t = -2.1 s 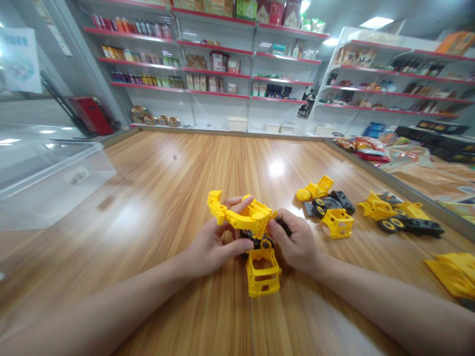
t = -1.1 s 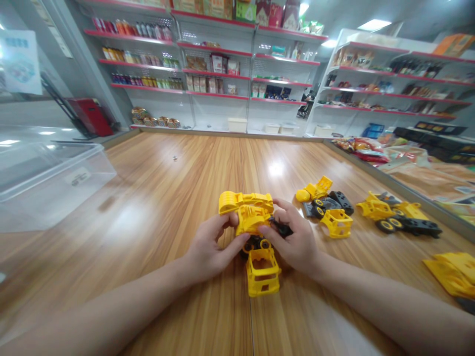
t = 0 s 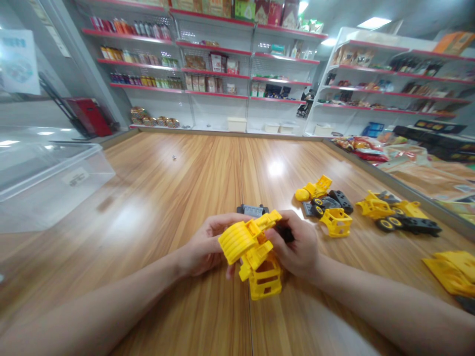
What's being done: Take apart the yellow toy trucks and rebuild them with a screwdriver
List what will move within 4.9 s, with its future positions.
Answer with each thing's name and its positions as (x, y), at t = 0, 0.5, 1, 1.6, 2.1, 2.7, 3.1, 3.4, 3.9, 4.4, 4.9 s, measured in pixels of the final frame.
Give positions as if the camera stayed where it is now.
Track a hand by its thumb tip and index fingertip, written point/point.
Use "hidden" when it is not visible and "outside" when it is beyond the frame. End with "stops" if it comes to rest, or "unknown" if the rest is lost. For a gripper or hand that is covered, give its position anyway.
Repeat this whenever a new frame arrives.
yellow toy excavator body: (255, 259) (256, 251) (247, 232) (250, 236) (249, 237) (231, 260) (235, 250) (238, 250) (241, 248) stops
yellow toy excavator arm with bucket: (249, 234) (277, 214) (255, 190) (268, 204) (268, 210) (260, 236) (256, 209) (261, 214) (258, 214) stops
black screwdriver: (284, 232) (282, 229) (279, 226) (282, 230) (282, 237) (267, 231) (257, 227) (258, 232) (276, 235) (274, 230) (274, 230)
left hand: (239, 238)/(255, 224) (243, 250)/(255, 234) (236, 226)/(247, 204) (240, 236)/(249, 210) (241, 241)/(251, 211) (247, 227)/(250, 233) (244, 221)/(251, 227) (245, 221)/(250, 229) (242, 225)/(254, 228) (241, 223)/(249, 232) (242, 223)/(248, 232)
right hand: (267, 233)/(270, 225) (272, 222)/(270, 230) (269, 225)/(262, 221) (270, 224)/(270, 236) (272, 226)/(271, 234) (268, 242)/(268, 253) (264, 234)/(267, 239) (263, 233)/(269, 242) (266, 229)/(266, 234) stops

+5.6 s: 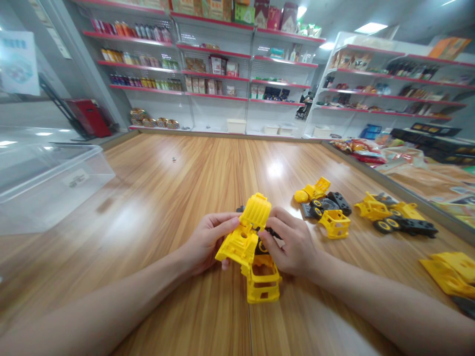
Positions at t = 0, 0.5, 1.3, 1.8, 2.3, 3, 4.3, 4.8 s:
yellow toy excavator body: (237, 247) (237, 247) (238, 247) (238, 248) (230, 234) (229, 236) (235, 256) (237, 240)
yellow toy excavator arm with bucket: (255, 213) (254, 213) (255, 212) (257, 215) (236, 190) (235, 193) (272, 212) (283, 205)
black screwdriver: (272, 232) (272, 234) (272, 232) (273, 231) (278, 225) (271, 226) (285, 235) (286, 234)
left hand: (240, 223)/(251, 225) (240, 222)/(251, 225) (240, 223)/(252, 222) (241, 224)/(253, 224) (233, 211)/(243, 213) (233, 211)/(243, 214) (230, 219)/(256, 234) (217, 226)/(250, 240)
right hand: (264, 234)/(263, 234) (265, 233)/(262, 233) (265, 232)/(263, 233) (263, 233)/(264, 234) (266, 223)/(267, 226) (260, 225)/(263, 227) (265, 236)/(267, 234) (266, 232)/(262, 235)

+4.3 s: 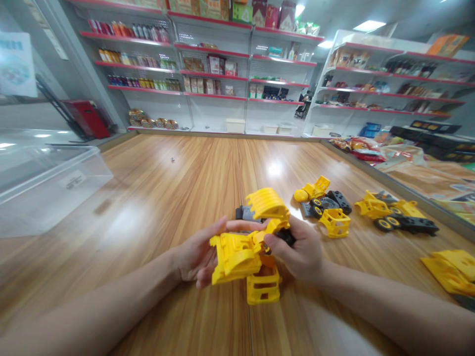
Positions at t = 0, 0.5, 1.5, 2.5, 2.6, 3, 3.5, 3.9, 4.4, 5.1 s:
yellow toy excavator body: (235, 257) (236, 240) (217, 218) (216, 210) (216, 210) (218, 210) (230, 218) (241, 215) (242, 219) (235, 220)
yellow toy excavator arm with bucket: (272, 212) (282, 205) (285, 198) (280, 243) stops
black screwdriver: (285, 235) (285, 234) (283, 206) (279, 219) (279, 219) (276, 218) (273, 216) (260, 234) (263, 229) (267, 239)
left hand: (229, 220)/(256, 234) (215, 226)/(249, 240) (198, 206)/(229, 215) (198, 201)/(225, 209) (198, 201)/(225, 209) (200, 203)/(228, 208) (219, 212)/(235, 205) (228, 216)/(240, 206) (226, 228)/(241, 216) (236, 233)/(251, 218)
right hand: (265, 236)/(266, 235) (265, 232)/(261, 235) (281, 205)/(284, 200) (279, 218)/(287, 225) (279, 218)/(286, 225) (278, 219)/(283, 226) (268, 219)/(272, 213) (268, 241)/(259, 233) (266, 237)/(257, 220) (265, 246)/(258, 233)

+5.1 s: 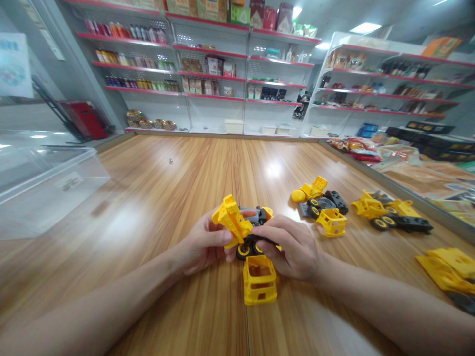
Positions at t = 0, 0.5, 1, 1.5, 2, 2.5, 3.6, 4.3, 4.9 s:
yellow toy excavator body: (232, 221) (234, 216) (241, 214) (241, 210) (242, 212) (246, 216) stops
black screwdriver: (264, 239) (269, 227) (268, 225) (271, 215) (271, 222) (275, 220) stops
left hand: (233, 234)/(248, 219) (232, 224)/(241, 219) (235, 228)/(243, 214) (236, 225)/(243, 215) (240, 230)/(239, 219) (242, 233)/(244, 221) (239, 232)/(244, 218) stops
right hand: (262, 246)/(255, 233) (271, 243)/(258, 225) (270, 237)/(261, 228) (270, 230)/(261, 222) (265, 231)/(262, 211) (272, 228)/(271, 211) (274, 228)/(269, 218) (273, 230)/(264, 224) (274, 232)/(269, 220)

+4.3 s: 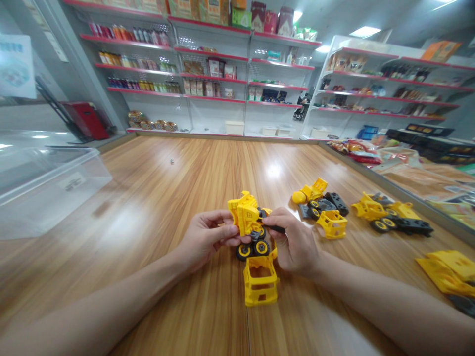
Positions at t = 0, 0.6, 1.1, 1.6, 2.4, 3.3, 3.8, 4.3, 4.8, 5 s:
yellow toy excavator body: (245, 215) (248, 216) (241, 205) (234, 195) (234, 201) (232, 207) (234, 208) (235, 207) (238, 208) (247, 219)
black screwdriver: (274, 227) (276, 224) (294, 205) (274, 207) (259, 194) (254, 201) (255, 198) (271, 201) (280, 220) (289, 228)
right hand: (274, 232)/(265, 225) (274, 233)/(270, 221) (306, 193)/(279, 201) (276, 201)/(270, 186) (254, 189)/(252, 179) (251, 203)/(243, 192) (253, 203)/(243, 190) (257, 201)/(253, 201) (254, 196)/(262, 215) (245, 197)/(269, 221)

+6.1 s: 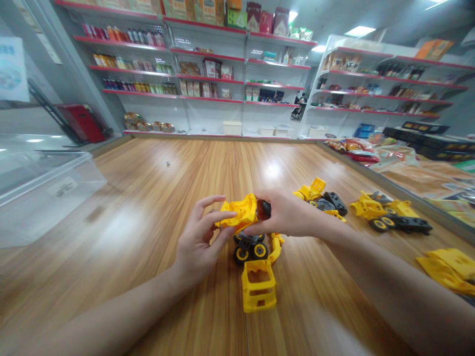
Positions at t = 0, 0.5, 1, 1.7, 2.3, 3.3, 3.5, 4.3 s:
yellow toy excavator body: (239, 213) (238, 214) (228, 207) (230, 209) stops
black screwdriver: (266, 209) (267, 208) (264, 203) (263, 193) (247, 206) (253, 202) stops
left hand: (233, 231)/(234, 216) (234, 224)/(233, 213) (233, 231)/(236, 213) (221, 220)/(240, 218) (226, 222)/(240, 218) (226, 219)/(239, 218) (228, 219)/(240, 219) (225, 216)/(241, 220)
right hand: (245, 234)/(255, 218) (244, 231)/(253, 217) (239, 209)/(241, 195) (253, 194)/(251, 180) (251, 206)/(236, 195) (254, 204)/(245, 184) (256, 200)/(248, 185) (258, 212)/(242, 187)

